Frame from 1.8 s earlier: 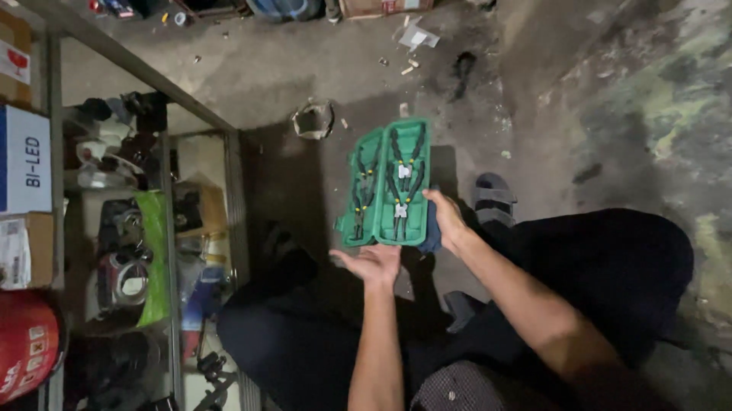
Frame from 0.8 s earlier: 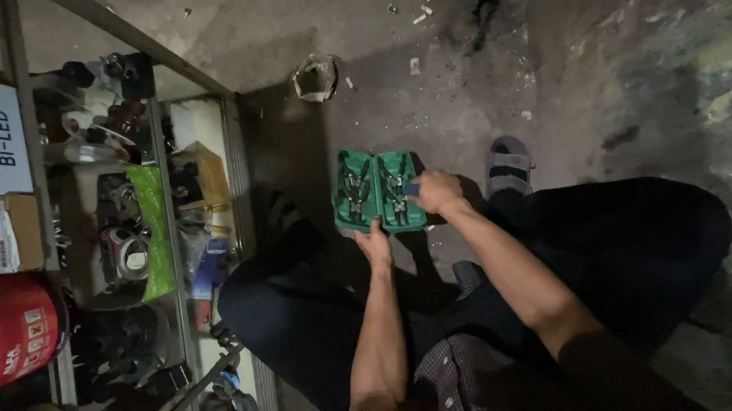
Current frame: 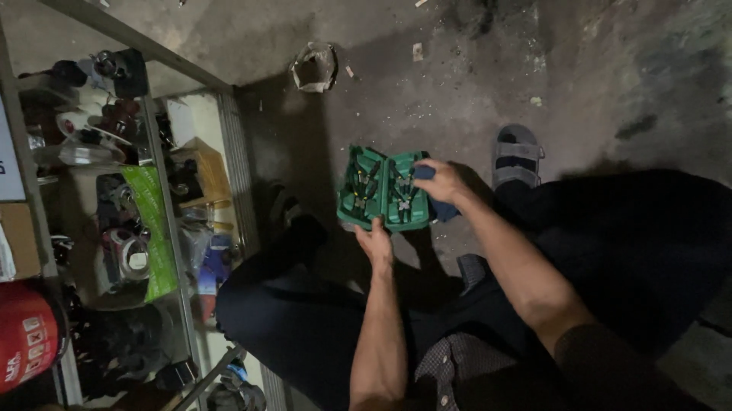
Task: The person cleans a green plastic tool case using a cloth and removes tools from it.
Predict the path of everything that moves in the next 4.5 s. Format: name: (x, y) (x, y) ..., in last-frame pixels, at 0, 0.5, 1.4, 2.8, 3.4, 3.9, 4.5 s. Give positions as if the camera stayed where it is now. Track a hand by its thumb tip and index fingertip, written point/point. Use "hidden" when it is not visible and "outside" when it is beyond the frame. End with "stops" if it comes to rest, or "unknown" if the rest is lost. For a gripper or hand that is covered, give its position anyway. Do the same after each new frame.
blue cloth: (435, 192) (414, 191) (444, 144) (407, 194) (418, 162) (458, 136) (369, 196)
black-handled snap ring pliers: (405, 179) (403, 181) (441, 119) (419, 117) stops
black-handled snap ring pliers: (404, 203) (404, 203) (404, 203) (380, 211) (393, 160) (438, 127) (416, 133)
left hand: (378, 215)/(365, 209) (380, 216)/(370, 207) (367, 225)/(352, 215) (361, 214)/(352, 204) (356, 212)/(349, 208) (349, 211)/(347, 206) (371, 208)/(360, 199)
right hand: (414, 183)/(415, 164) (413, 199)/(413, 186) (442, 154)/(439, 138) (410, 202)/(401, 194) (423, 170)/(414, 161) (467, 143)/(460, 132) (370, 210)/(363, 201)

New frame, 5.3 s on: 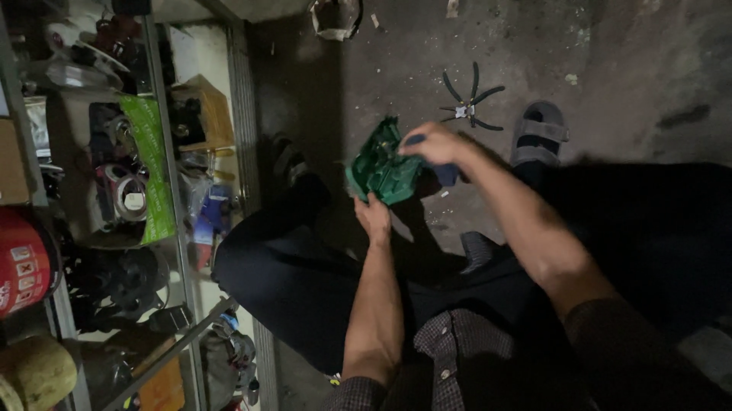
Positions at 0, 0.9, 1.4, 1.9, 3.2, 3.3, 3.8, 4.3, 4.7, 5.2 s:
green plastic tool case: (384, 163) (394, 157) (388, 162) (389, 163) (379, 128) (380, 124) (385, 115) (435, 101) (440, 99) (440, 83)
blue cloth: (439, 166) (460, 113) (385, 154) (432, 133) (480, 153) (474, 127) (389, 167) (437, 177) (482, 172) (430, 218)
black-handled snap ring pliers: (387, 148) (491, 87) (471, 89) (471, 89) (471, 89) hidden hidden hidden hidden hidden
black-handled snap ring pliers: (368, 170) (368, 170) (368, 170) (378, 157) (462, 119) hidden hidden hidden hidden hidden
left hand: (369, 193)/(359, 191) (377, 186)/(374, 179) (380, 185)/(377, 178) (376, 187)/(372, 182) (361, 174)/(356, 164) (362, 176)/(351, 162) (349, 173)/(348, 159) (370, 158)/(368, 141) (364, 167)/(357, 140) (352, 155)/(359, 130)
right hand: (401, 154)/(400, 152) (454, 121)/(459, 106) (383, 163)/(381, 151) (394, 167)/(385, 155) (462, 121)/(479, 109) (474, 91)/(491, 82) (394, 173)/(401, 158) (431, 167)/(433, 140) (479, 161)/(476, 136) (425, 212)/(422, 187)

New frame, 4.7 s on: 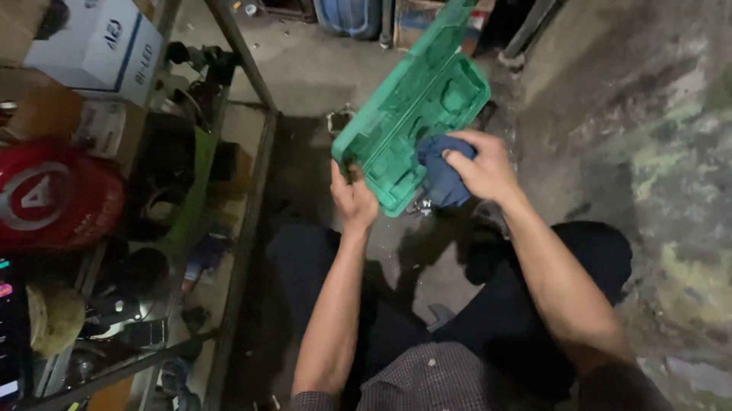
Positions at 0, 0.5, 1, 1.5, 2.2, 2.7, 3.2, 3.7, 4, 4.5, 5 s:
green plastic tool case: (412, 112) (412, 104) (416, 104) (416, 103) (399, 103) (386, 107) (385, 104) (411, 104) (421, 106) (415, 118) (407, 121)
blue cloth: (444, 170) (404, 198) (406, 197) (388, 193) (430, 159) (453, 174) (419, 187) (397, 192) (404, 205) (453, 180) (407, 178)
left hand: (354, 159)/(349, 143) (345, 153)/(351, 138) (342, 155)/(357, 143) (342, 155)/(354, 136) (333, 156)/(339, 137) (331, 163)/(333, 142) (325, 156)/(335, 139) (347, 157)/(357, 144) (348, 159)/(359, 150) stops
right hand: (441, 159)/(439, 144) (401, 193)/(398, 173) (401, 199)/(396, 180) (391, 203)/(388, 179) (428, 168)/(435, 145) (450, 158)/(454, 139) (413, 188)/(418, 167) (395, 195)/(395, 171) (398, 197)/(401, 174) (449, 163)/(455, 142) (408, 175)/(421, 151)

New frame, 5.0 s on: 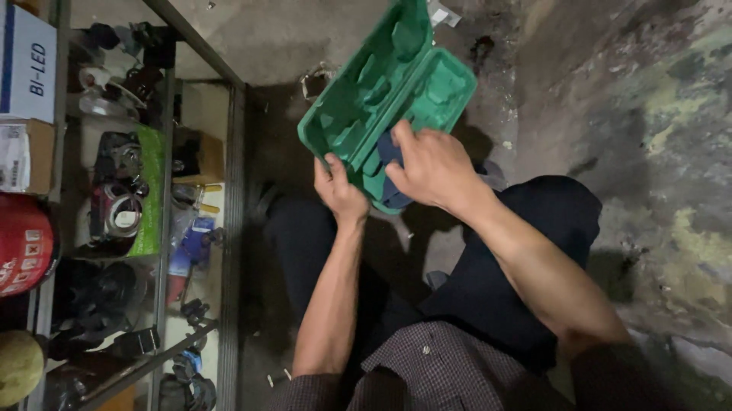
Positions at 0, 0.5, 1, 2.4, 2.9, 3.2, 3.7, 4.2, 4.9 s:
green plastic tool case: (389, 105) (394, 104) (395, 102) (385, 94) (386, 88) (392, 96) (412, 105) (380, 97) (387, 124)
blue cloth: (392, 167) (424, 179) (438, 132) (441, 132) (428, 139) (430, 133) (445, 118) (494, 88) (472, 109)
left hand: (331, 155)/(338, 140) (321, 158)/(329, 141) (330, 158)/(331, 139) (325, 161)/(326, 144) (320, 163)/(323, 147) (323, 160)/(326, 142) (339, 163)/(340, 145) (305, 167)/(306, 145) (318, 154)/(320, 135)
right hand: (393, 164)/(406, 137) (420, 151)/(433, 133) (439, 111)/(453, 87) (445, 116)/(466, 99) (424, 136)/(445, 117) (432, 126)/(454, 109) (445, 104)/(470, 89) (502, 72)/(531, 61) (472, 96)/(493, 79)

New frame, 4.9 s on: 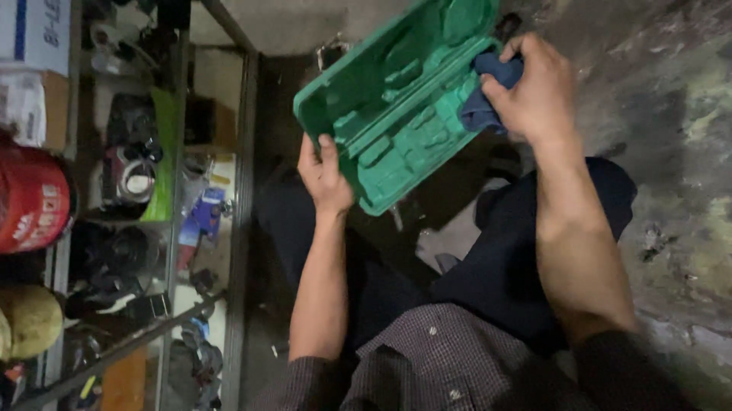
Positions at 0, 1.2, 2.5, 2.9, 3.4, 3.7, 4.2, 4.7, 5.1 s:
green plastic tool case: (398, 105) (399, 120) (411, 149) (443, 85) (408, 84) (406, 82) (433, 83) (400, 80) (373, 75)
blue cloth: (489, 91) (514, 97) (514, 138) (511, 121) (518, 108) (440, 130) (469, 101) (401, 156) (436, 120)
left hand: (325, 134)/(328, 115) (302, 133)/(335, 116) (360, 137)/(385, 135) (441, 175)/(439, 153) (401, 153)/(391, 138) (407, 156)/(406, 146) (418, 172)/(418, 163) (371, 152)/(369, 144) (352, 150)/(350, 137)
right hand: (490, 78)/(514, 59) (500, 81)/(514, 68) (490, 156)/(484, 106) (493, 118)/(530, 73) (516, 96)/(573, 59) (427, 160)/(467, 83) (447, 123)/(491, 67) (406, 177)/(407, 123) (433, 143)/(444, 89)

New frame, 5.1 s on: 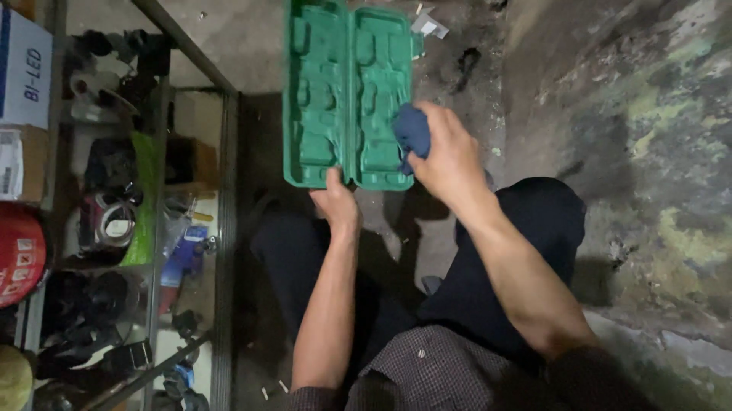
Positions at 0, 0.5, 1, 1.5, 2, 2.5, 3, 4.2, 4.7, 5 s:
green plastic tool case: (349, 96) (384, 110) (386, 107) (386, 111) (390, 129) (375, 135) (394, 140) (382, 148) (394, 124) (382, 116)
blue cloth: (412, 135) (455, 97) (409, 122) (401, 129) (454, 80) (418, 124) (440, 103) (469, 100) (534, 64) (525, 74)
left hand: (333, 168)/(330, 156) (344, 179)/(341, 166) (351, 177)/(357, 172) (353, 180)/(360, 177) (350, 190)/(354, 186) (338, 192)/(347, 192) (365, 199)/(366, 206) (328, 203)/(334, 200) (334, 194)/(338, 189) (327, 195)/(332, 190)
right hand: (410, 156)/(417, 105) (447, 113)/(473, 69) (397, 146)/(412, 101) (391, 150)/(409, 108) (454, 102)/(466, 56) (426, 145)/(426, 105) (431, 115)/(455, 80) (461, 114)/(478, 71) (516, 87)/(546, 46) (510, 75)/(555, 46)

